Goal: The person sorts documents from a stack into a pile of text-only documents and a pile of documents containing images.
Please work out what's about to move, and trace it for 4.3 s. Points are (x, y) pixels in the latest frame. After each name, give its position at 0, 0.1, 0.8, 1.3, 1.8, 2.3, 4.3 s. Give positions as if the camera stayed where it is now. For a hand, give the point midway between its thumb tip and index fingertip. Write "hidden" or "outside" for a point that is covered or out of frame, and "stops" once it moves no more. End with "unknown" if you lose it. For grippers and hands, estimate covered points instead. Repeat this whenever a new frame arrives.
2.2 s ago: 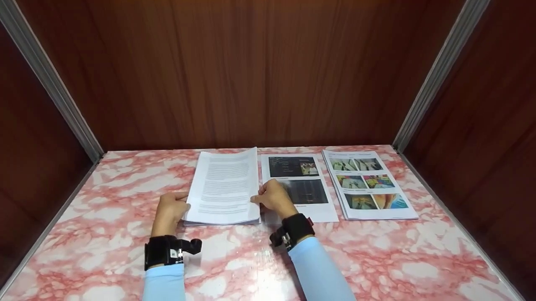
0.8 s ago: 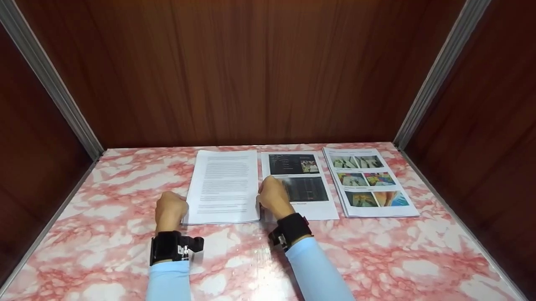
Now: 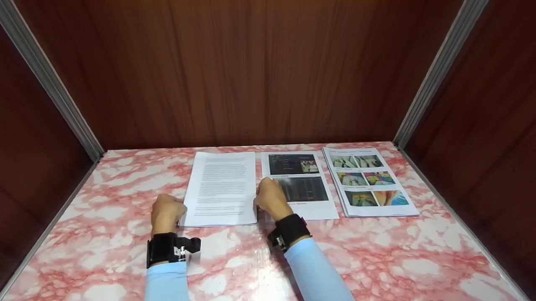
left hand: (186, 205) (187, 204) (234, 159) (350, 179) (355, 195) (354, 200) (348, 192)
right hand: (264, 196) (264, 195) (287, 164) (400, 148) (405, 183) (399, 189) unknown

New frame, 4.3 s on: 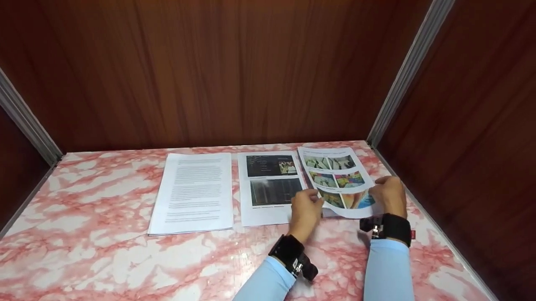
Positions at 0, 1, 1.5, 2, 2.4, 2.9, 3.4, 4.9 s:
sheet with six colorful photos: (336, 181) (301, 155) (273, 167) (275, 180) (274, 184) stops
left hand: (324, 192) (274, 173) (246, 187) (246, 202) (246, 206) (244, 206) (243, 201) (240, 198)

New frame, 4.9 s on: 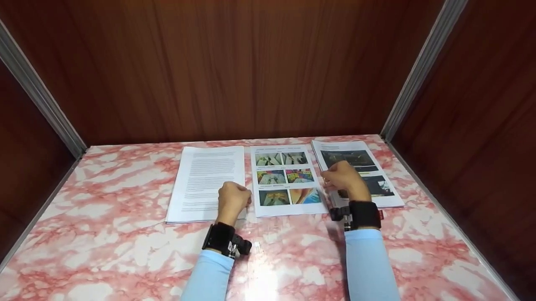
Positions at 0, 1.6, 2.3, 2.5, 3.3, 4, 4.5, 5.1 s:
sheet with two dark screenshots and yellow highlight: (357, 171) (357, 171) (358, 169) (359, 168) (360, 169) (357, 173) (357, 170) (332, 144)
left hand: (252, 190) (341, 185) (344, 185) (345, 186) (344, 188) (333, 192) (332, 186) (294, 169)
right hand: (328, 170) (392, 179) (385, 180) (386, 180) unknown

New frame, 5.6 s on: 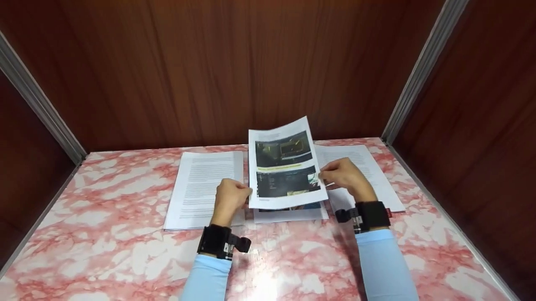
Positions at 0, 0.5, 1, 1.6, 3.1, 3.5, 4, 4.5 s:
sheet with two dark screenshots and yellow highlight: (284, 166) (285, 181) (286, 184) stops
left hand: (254, 188) (256, 197) (257, 203) (257, 204) (256, 200) (258, 195) (304, 172) (342, 186)
right hand: (323, 172) (321, 183) (323, 189) (327, 186) (321, 183) (326, 173) (388, 148) (393, 169)

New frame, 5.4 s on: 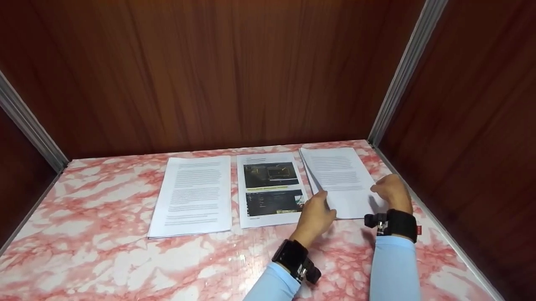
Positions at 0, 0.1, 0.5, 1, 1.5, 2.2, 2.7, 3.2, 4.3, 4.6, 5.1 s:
text-only printed document: (343, 181) (343, 181) (344, 177) (344, 176) (340, 175) (341, 179) (348, 184) (341, 191) (335, 191) stops
left hand: (333, 196) (334, 197) (331, 201) (327, 198) (320, 189) (319, 191) (322, 191) (315, 190) (306, 193) stops
right hand: (378, 185) (378, 185) (383, 189) (381, 190) (377, 187) (374, 184) (372, 182) (371, 187) (369, 193) (368, 194) (363, 194)

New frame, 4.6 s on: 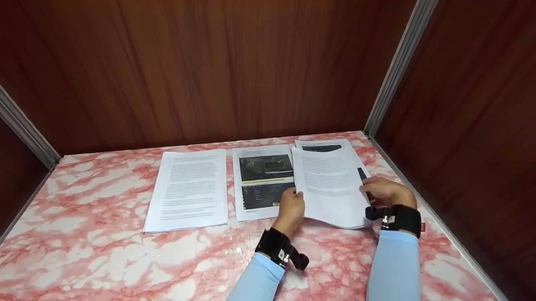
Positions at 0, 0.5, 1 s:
text-only printed document: (330, 185) (330, 183) (320, 161)
left hand: (305, 189) (302, 186) (294, 174)
right hand: (363, 185) (359, 186) (358, 162)

